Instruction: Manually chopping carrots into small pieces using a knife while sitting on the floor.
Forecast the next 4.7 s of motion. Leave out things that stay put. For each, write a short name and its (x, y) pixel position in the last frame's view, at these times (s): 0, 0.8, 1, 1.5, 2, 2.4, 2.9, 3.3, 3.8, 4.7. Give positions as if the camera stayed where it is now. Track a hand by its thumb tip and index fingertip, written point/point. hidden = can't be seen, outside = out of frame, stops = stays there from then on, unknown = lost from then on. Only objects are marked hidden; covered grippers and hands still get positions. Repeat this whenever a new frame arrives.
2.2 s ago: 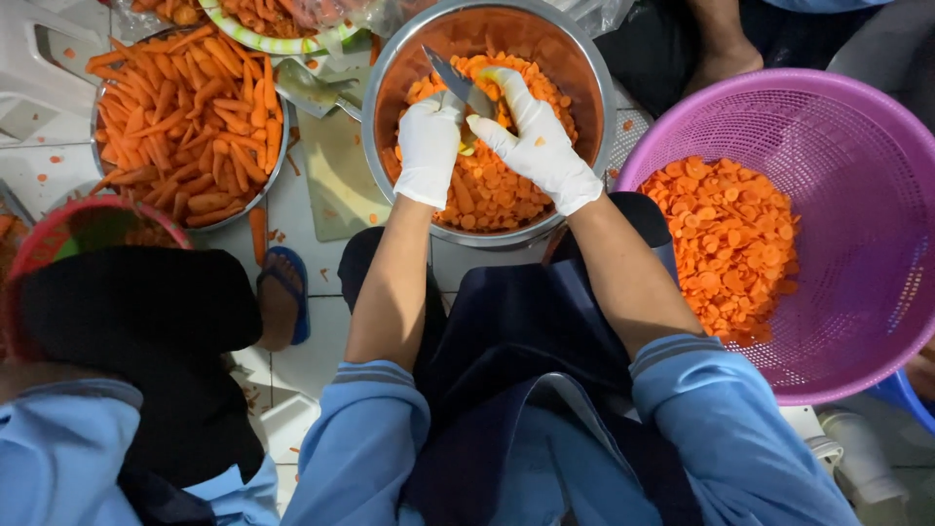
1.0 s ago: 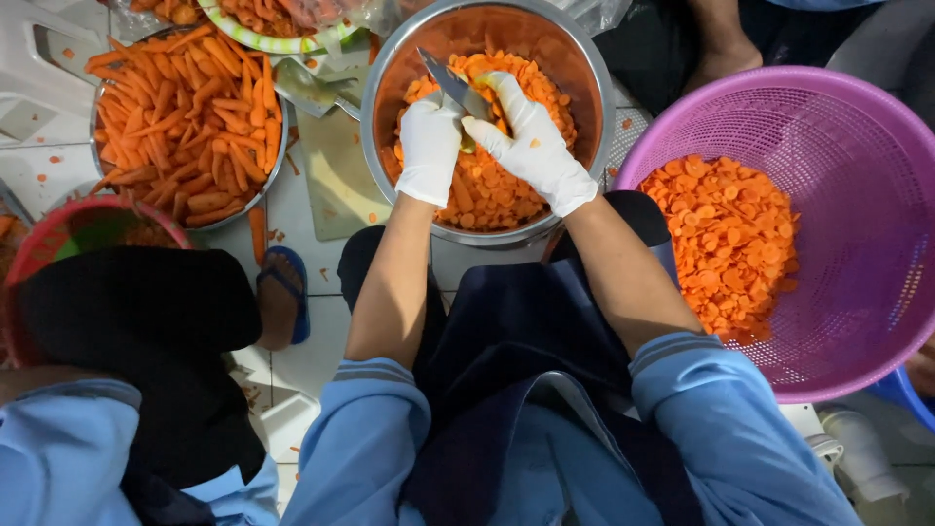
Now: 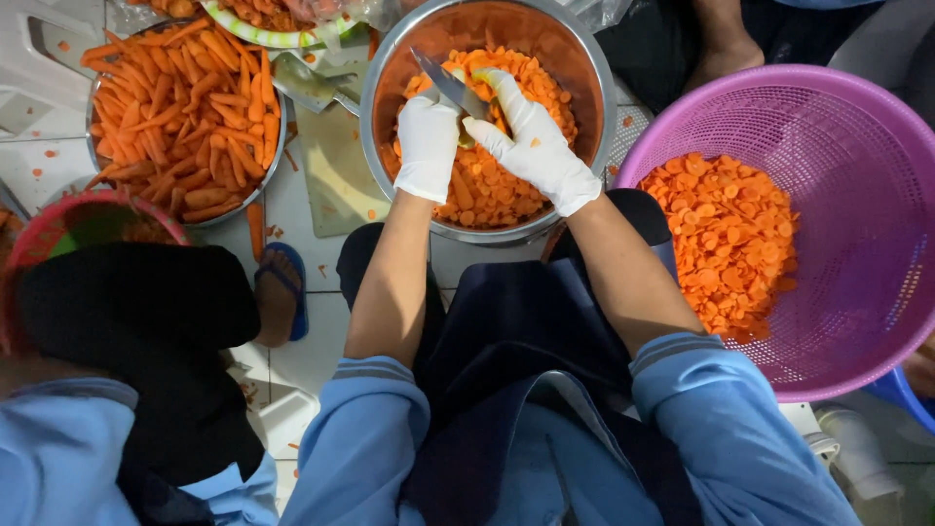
kitchen knife: (475, 105) (482, 99) (491, 89) (473, 109) (471, 112) (488, 93) (475, 113) (500, 81) (473, 108) (478, 105)
left hand: (455, 88)/(464, 100) (469, 97)/(480, 98) (472, 91)/(485, 106) (458, 95)/(465, 94) (460, 97)/(469, 97) (467, 101)/(480, 100) (466, 102)/(476, 99) (457, 82)/(478, 100) (432, 81)/(449, 78) (447, 93)/(462, 93)
right hand: (472, 130)/(482, 77) (475, 120)/(480, 103) (482, 110)/(484, 100) (468, 133)/(481, 78) (468, 134)/(477, 82) (476, 115)/(479, 105) (469, 134)/(482, 91) (489, 101)/(495, 75) (466, 132)/(477, 83) (470, 130)/(478, 99)

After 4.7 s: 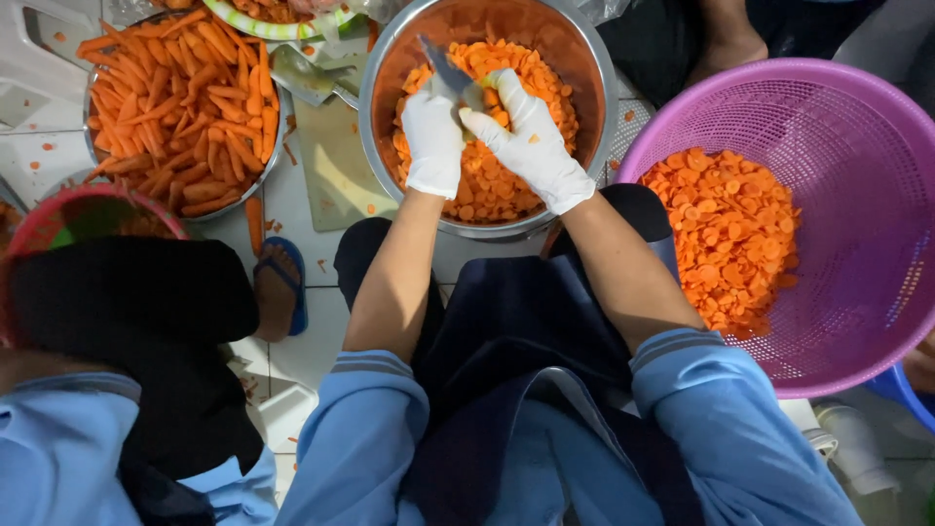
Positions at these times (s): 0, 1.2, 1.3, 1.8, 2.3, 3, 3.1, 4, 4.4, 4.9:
kitchen knife: (475, 98) (465, 106) (466, 106) (490, 76) (464, 109) (463, 115) (465, 120) (508, 94) (476, 83) (457, 106)
thick peeled carrot piece: (484, 96) (470, 89) (469, 90) (464, 108) (459, 129) (438, 128) (437, 129) (447, 87) (449, 95) (469, 93)
left hand: (444, 86)/(459, 86) (438, 86)/(449, 78) (437, 83)/(449, 79) (457, 78)/(471, 85) (451, 76)/(461, 88) (420, 73)/(435, 97) (421, 74)/(435, 96) (418, 59)/(451, 65) (412, 60)/(448, 75) (432, 79)/(450, 74)
right hand: (467, 123)/(475, 92) (462, 130)/(469, 77) (461, 130)/(469, 74) (483, 96)/(484, 86) (477, 106)/(494, 60) (469, 126)/(480, 78) (476, 115)/(485, 75) (493, 95)/(492, 36) (474, 105)/(474, 60) (453, 128)/(459, 81)

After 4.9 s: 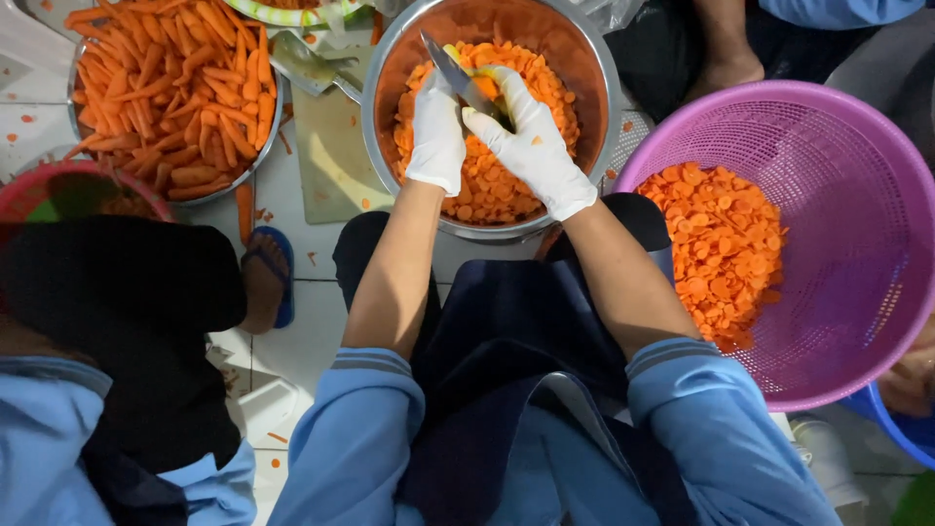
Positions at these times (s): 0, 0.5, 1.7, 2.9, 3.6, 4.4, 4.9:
kitchen knife: (476, 99) (477, 101) (480, 99) (474, 109) (493, 82) (483, 104) (508, 112)
left hand: (446, 70)/(465, 67) (449, 73)/(464, 83) (463, 83)/(472, 90) (461, 75)/(462, 90) (477, 87)/(485, 99) (462, 83)/(473, 87) (461, 71)/(473, 91)
right hand: (471, 122)/(479, 74) (474, 127)/(484, 68) (476, 125)/(480, 87) (474, 133)/(487, 72) (494, 100)/(491, 94) (476, 126)/(485, 87) (496, 103)/(492, 74)

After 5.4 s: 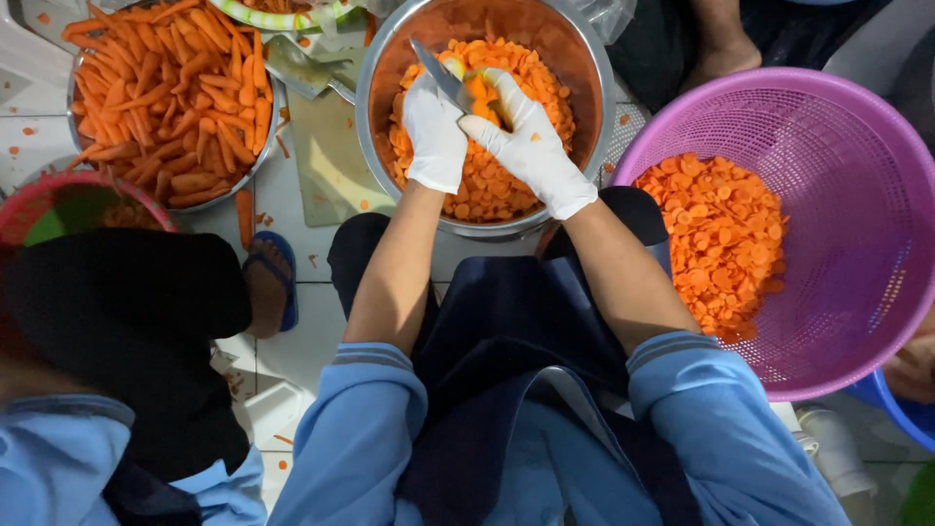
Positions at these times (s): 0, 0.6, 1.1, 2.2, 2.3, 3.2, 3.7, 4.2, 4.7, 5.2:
kitchen knife: (466, 102) (503, 101) (464, 108) (520, 91) (509, 89) (488, 87) (488, 85) (486, 82) (492, 74) (500, 70)
thick peeled carrot piece: (473, 88) (472, 87) (471, 86) (484, 83) (472, 71) (487, 66) (493, 69) (491, 66) (500, 76) (496, 77)
left hand: (452, 75)/(462, 88) (474, 84)/(487, 86) (448, 76)/(466, 83) (461, 60)/(481, 77) (448, 50)/(468, 56) (473, 78)/(482, 52) (480, 87)/(483, 59) (477, 84)/(484, 56) (482, 103)/(486, 70) (491, 106)/(492, 79)
right hand: (466, 129)/(481, 75) (493, 87)/(488, 90) (468, 135)/(481, 71) (519, 67)/(503, 70) (505, 85)/(503, 53) (484, 112)/(501, 54) (486, 111)/(507, 55) (483, 108)/(503, 52) (489, 99)/(506, 59) (496, 87)/(499, 70)

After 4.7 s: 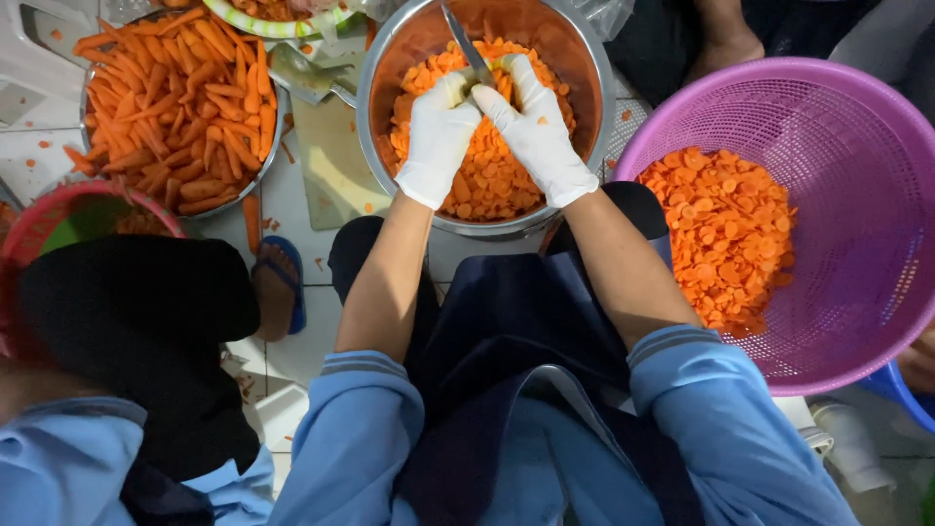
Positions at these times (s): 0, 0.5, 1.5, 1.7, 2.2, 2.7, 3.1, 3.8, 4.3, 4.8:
kitchen knife: (485, 76) (492, 72) (478, 97) (506, 69) (480, 96) (487, 89) (502, 69) (481, 98) (478, 101) (486, 85)
left hand: (477, 105)/(480, 72) (486, 108)/(486, 81) (469, 100)/(471, 70) (491, 114)/(493, 83) (469, 89)/(473, 65) (479, 112)/(484, 84) (492, 114)/(496, 86) (468, 95)/(474, 79) stops
right hand: (483, 101)/(498, 60) (488, 89)/(490, 72) (476, 118)/(489, 62) (495, 88)/(494, 70) (476, 120)/(490, 56) (482, 108)/(492, 74) (493, 88)/(499, 75) (479, 122)/(491, 63) (476, 125)/(490, 68) (484, 108)/(498, 57)

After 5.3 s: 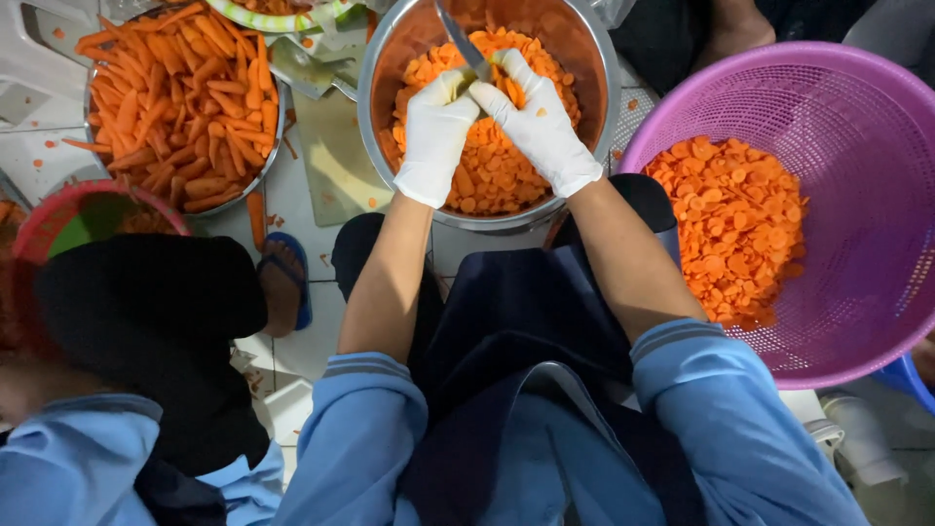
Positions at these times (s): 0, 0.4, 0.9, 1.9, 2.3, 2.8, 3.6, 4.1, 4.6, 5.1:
kitchen knife: (482, 72) (480, 78) (475, 90) (485, 71) (484, 77) (492, 61) (519, 101) (476, 92) (474, 95) (485, 77)
thick peeled carrot piece: (483, 68) (484, 65) (481, 70) (496, 77) (495, 74) (492, 76) (487, 79) (475, 69) (474, 71) (499, 78)
left hand: (478, 97)/(481, 70) (471, 82)/(471, 62) (467, 83)/(469, 64) (480, 95)/(484, 71) (474, 90)/(477, 67) (485, 94)/(487, 69) (473, 86)/(478, 62) (460, 88)/(467, 56) (464, 95)/(471, 66) (475, 95)/(477, 64)
right hand: (479, 96)/(489, 63) (480, 105)/(488, 51) (474, 116)/(485, 50) (481, 94)/(487, 69) (482, 101)/(489, 65) (490, 80)/(505, 51) (512, 60)/(488, 82) (474, 116)/(486, 54) (472, 122)/(484, 56) (484, 103)/(490, 59)

